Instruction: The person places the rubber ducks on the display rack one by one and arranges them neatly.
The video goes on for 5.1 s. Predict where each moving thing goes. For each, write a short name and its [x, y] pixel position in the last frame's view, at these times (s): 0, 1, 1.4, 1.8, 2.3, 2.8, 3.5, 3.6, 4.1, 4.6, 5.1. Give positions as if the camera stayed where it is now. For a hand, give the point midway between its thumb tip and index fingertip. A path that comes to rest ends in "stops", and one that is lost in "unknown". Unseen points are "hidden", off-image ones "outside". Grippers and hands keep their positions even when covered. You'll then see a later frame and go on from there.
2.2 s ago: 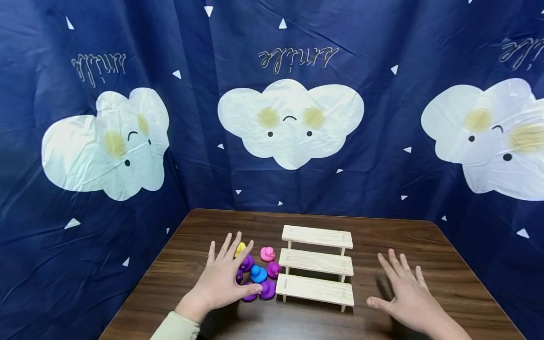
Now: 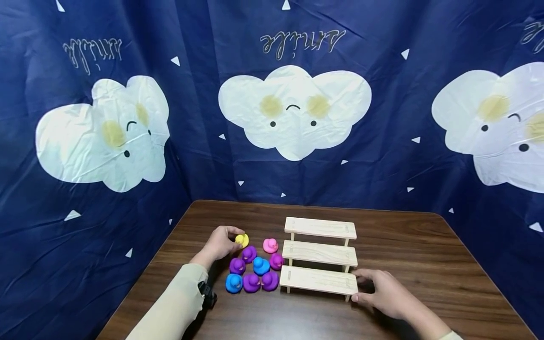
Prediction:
yellow rubber duck: [242, 241] [245, 233] [260, 221] [284, 217] [314, 223] [336, 223] [343, 225] stops
left hand: [235, 243] [236, 232] [253, 220] [277, 215] [309, 220] [331, 221] [338, 224] [338, 225] [337, 225] [320, 219] [285, 214]

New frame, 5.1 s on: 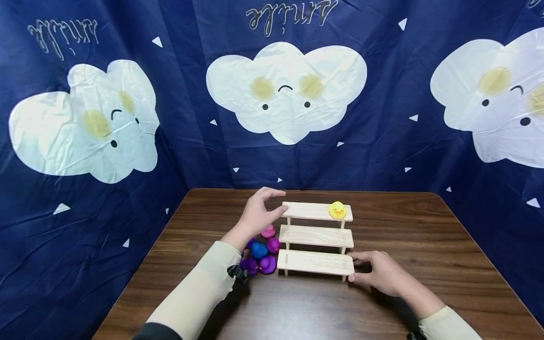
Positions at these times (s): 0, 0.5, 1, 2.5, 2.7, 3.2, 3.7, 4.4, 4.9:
purple rubber duck: [247, 240] [247, 240] [247, 240] [247, 239] [248, 239] [249, 231] [257, 219] [277, 208] [291, 205]
left hand: [280, 201] [257, 211] [244, 229] [240, 240] [240, 240] [242, 231] [250, 220] [269, 206] [283, 203]

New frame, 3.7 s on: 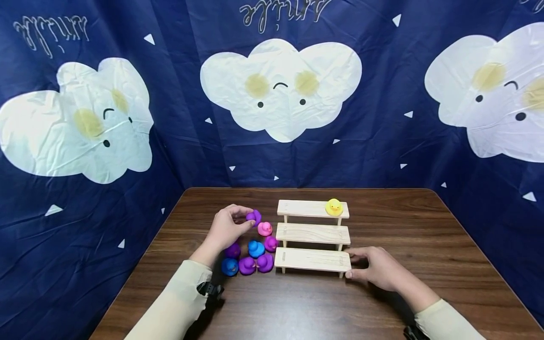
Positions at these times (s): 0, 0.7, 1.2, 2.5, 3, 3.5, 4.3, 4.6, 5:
purple rubber duck: [253, 218] [273, 206] [287, 203] [313, 205] stops
left hand: [246, 218] [266, 205] [280, 201] [308, 203] stops

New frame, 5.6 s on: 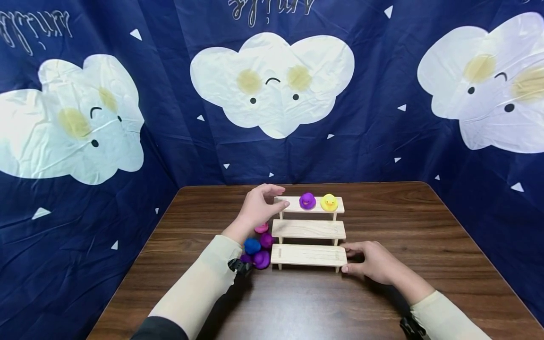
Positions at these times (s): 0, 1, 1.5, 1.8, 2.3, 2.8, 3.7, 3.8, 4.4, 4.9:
pink rubber duck: [262, 228] [262, 228] [262, 224] [262, 225] [263, 225] [261, 223] [257, 210] [257, 208] [266, 201] [275, 201]
left hand: [280, 198] [255, 220] [259, 225] [259, 225] [259, 225] [255, 221] [252, 206] [253, 204] [260, 197] [270, 197]

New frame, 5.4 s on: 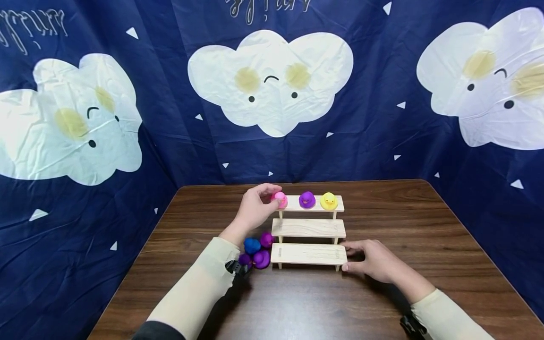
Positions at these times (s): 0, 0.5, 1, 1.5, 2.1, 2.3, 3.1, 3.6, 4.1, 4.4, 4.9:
left hand: [275, 195] [279, 195] [280, 196] [281, 196] [279, 196] [275, 196] [250, 214] [234, 227] [227, 238] [224, 244] [223, 247]

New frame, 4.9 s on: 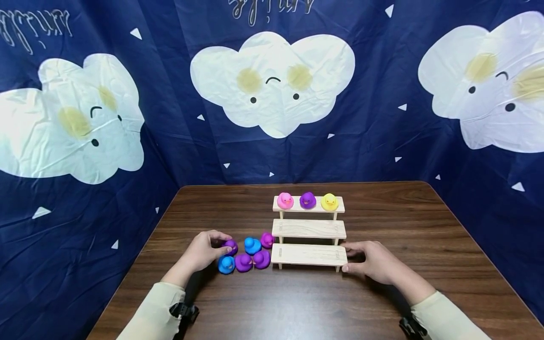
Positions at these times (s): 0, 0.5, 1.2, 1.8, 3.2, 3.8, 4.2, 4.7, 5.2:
purple rubber duck: [230, 248] [231, 248] [231, 248] [230, 246] [270, 231] [293, 228] [306, 226] [319, 226] [328, 227]
left hand: [224, 246] [225, 246] [225, 246] [224, 244] [264, 229] [288, 227] [300, 225] [315, 224] [325, 225]

